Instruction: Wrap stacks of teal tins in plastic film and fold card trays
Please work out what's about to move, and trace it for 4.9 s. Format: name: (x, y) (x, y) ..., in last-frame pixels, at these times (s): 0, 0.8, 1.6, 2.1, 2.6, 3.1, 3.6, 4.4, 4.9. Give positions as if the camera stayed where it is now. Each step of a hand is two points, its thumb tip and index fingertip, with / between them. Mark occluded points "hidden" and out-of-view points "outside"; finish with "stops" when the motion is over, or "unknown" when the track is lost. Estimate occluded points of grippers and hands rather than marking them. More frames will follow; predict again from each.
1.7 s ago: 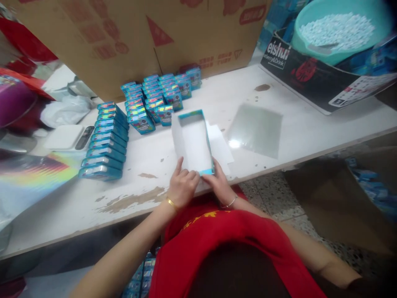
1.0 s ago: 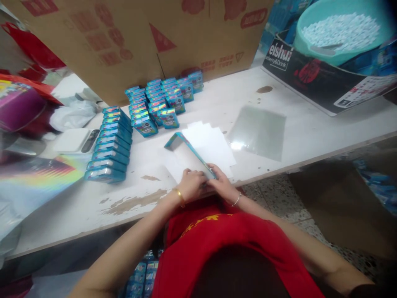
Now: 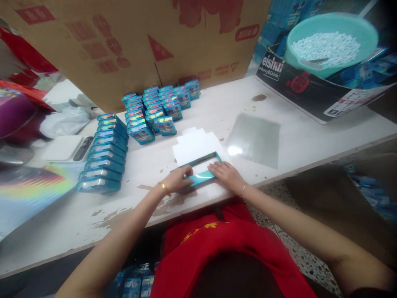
teal and white card tray: (200, 170) (198, 172) (199, 166) (185, 162) stops
stack of three teal tins: (164, 123) (164, 123) (164, 123) (160, 122) (159, 122) (180, 136) (184, 141) (178, 138) (178, 138)
single teal tin: hidden hidden hidden hidden hidden (141, 141) (141, 141) (128, 131) hidden
left hand: (195, 182)/(192, 178) (191, 186)/(191, 183) (197, 161)/(199, 155) (169, 131)/(157, 109) (164, 131)/(158, 105) (177, 151)/(171, 118) (181, 159)/(185, 131) (139, 132)/(132, 122) (147, 139)/(139, 117)
right hand: (214, 179)/(208, 170) (210, 180)/(217, 179) (205, 171)/(217, 157) (203, 163)/(205, 147) (195, 166)/(194, 148) (198, 167)/(195, 148) (199, 167)/(196, 145) (199, 166)/(194, 147) (193, 164)/(192, 141)

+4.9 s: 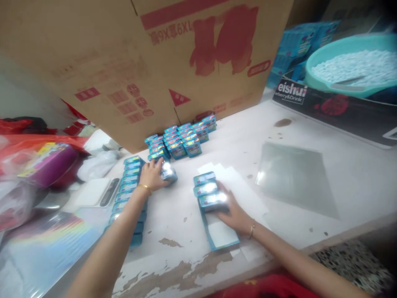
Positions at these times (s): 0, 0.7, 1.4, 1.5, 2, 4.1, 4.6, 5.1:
stack of three teal tins: (165, 171) (170, 200) (191, 242) (193, 242) (190, 244) (214, 225) (220, 219) (221, 224)
left hand: (170, 180)/(162, 158) (173, 209)/(159, 177) (188, 255)/(184, 204) (189, 258)/(189, 206) (186, 259)/(191, 208) (207, 239)/(209, 200) (221, 240)/(218, 199) (230, 221)/(212, 182)
right hand: (223, 212)/(220, 184) (222, 206)/(218, 189) (219, 203)/(215, 191) (220, 203)/(217, 190) (220, 204)/(216, 190) (221, 211)/(220, 182) (227, 215)/(220, 191) (231, 218)/(224, 194)

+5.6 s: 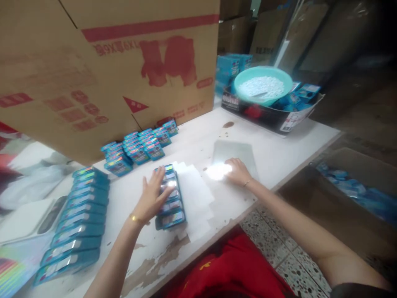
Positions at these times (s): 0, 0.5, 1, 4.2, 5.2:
teal and white card tray: (171, 207) (171, 207) (171, 207) (169, 281) (186, 244)
stack of three teal tins: (166, 180) (166, 180) (166, 180) (177, 236) (189, 211)
stack of three teal tins: (170, 209) (170, 209) (170, 209) outside (184, 263)
clear plastic film sleeve: (234, 162) (233, 172) (228, 187) (192, 196) (191, 187)
left hand: (175, 187)/(169, 169) (231, 209)/(227, 198) (214, 187)/(217, 190) (161, 253)/(165, 233) (177, 222)/(177, 215)
right hand: (221, 171)/(223, 166) (228, 166)/(229, 169) (228, 174)/(229, 176) (197, 209)/(196, 213) (201, 195)/(191, 190)

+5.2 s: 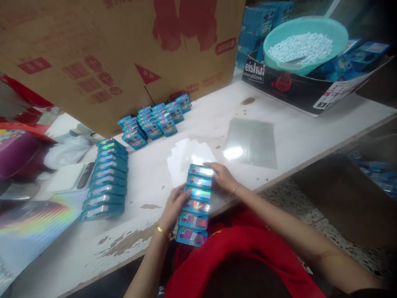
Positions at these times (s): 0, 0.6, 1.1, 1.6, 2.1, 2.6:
teal and white card tray: (195, 209) (191, 210) (190, 209) (185, 206) (183, 213) (186, 212)
stack of three teal tins: (199, 183) (195, 185) (194, 183) (186, 182) stops
stack of three teal tins: (194, 222) (189, 222) (188, 221) (184, 220) (183, 224) (187, 224)
clear plastic film sleeve: (202, 161) (197, 159) (195, 161) (187, 157) (184, 162) (185, 169)
left hand: (188, 191)/(188, 185) (185, 166)/(185, 170) (182, 167)/(178, 179) (172, 171)/(171, 182) (168, 178)/(165, 188) (169, 186)/(169, 192)
right hand: (211, 170)/(202, 165) (214, 169)/(215, 174) (209, 170)/(209, 174) (199, 170)/(199, 175) (194, 177)/(193, 180) (199, 181)/(202, 185)

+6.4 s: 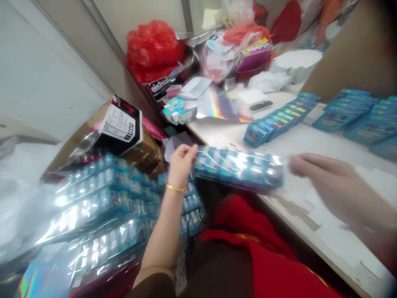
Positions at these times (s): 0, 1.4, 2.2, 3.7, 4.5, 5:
white die-cut card tray blank: (360, 217) (360, 217) (346, 211) (344, 219) (346, 211) (353, 207)
left hand: (197, 147)/(194, 156) (314, 240)/(341, 223) (328, 246)/(332, 247) (328, 226)/(318, 224) (344, 238)/(339, 236) (361, 234)/(387, 228)
right hand: (293, 164)/(292, 172) (388, 245)/(393, 236) outside (377, 282)/(361, 272) (359, 269)/(349, 248) (356, 261)/(353, 237)

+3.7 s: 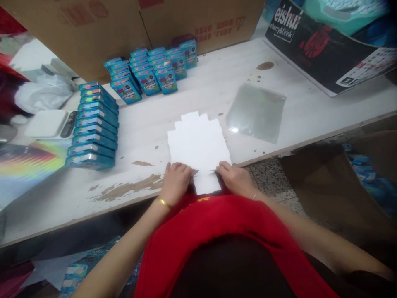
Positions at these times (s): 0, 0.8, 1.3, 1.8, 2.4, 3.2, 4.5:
white die-cut card tray blank: (198, 149) (195, 145) (193, 140) (191, 138) (183, 122) (188, 148) (189, 147)
left hand: (191, 174)/(191, 176) (199, 172)/(200, 170) (197, 164)/(197, 149) (201, 172)/(184, 153) (194, 161)/(197, 167) (200, 174)/(200, 158) (188, 161)/(183, 161)
right hand: (223, 171)/(219, 172) (217, 174)/(206, 171) (214, 171)/(201, 164) (203, 169)/(200, 164) (209, 159)/(220, 139) (217, 139)/(213, 144) (205, 158)/(209, 155)

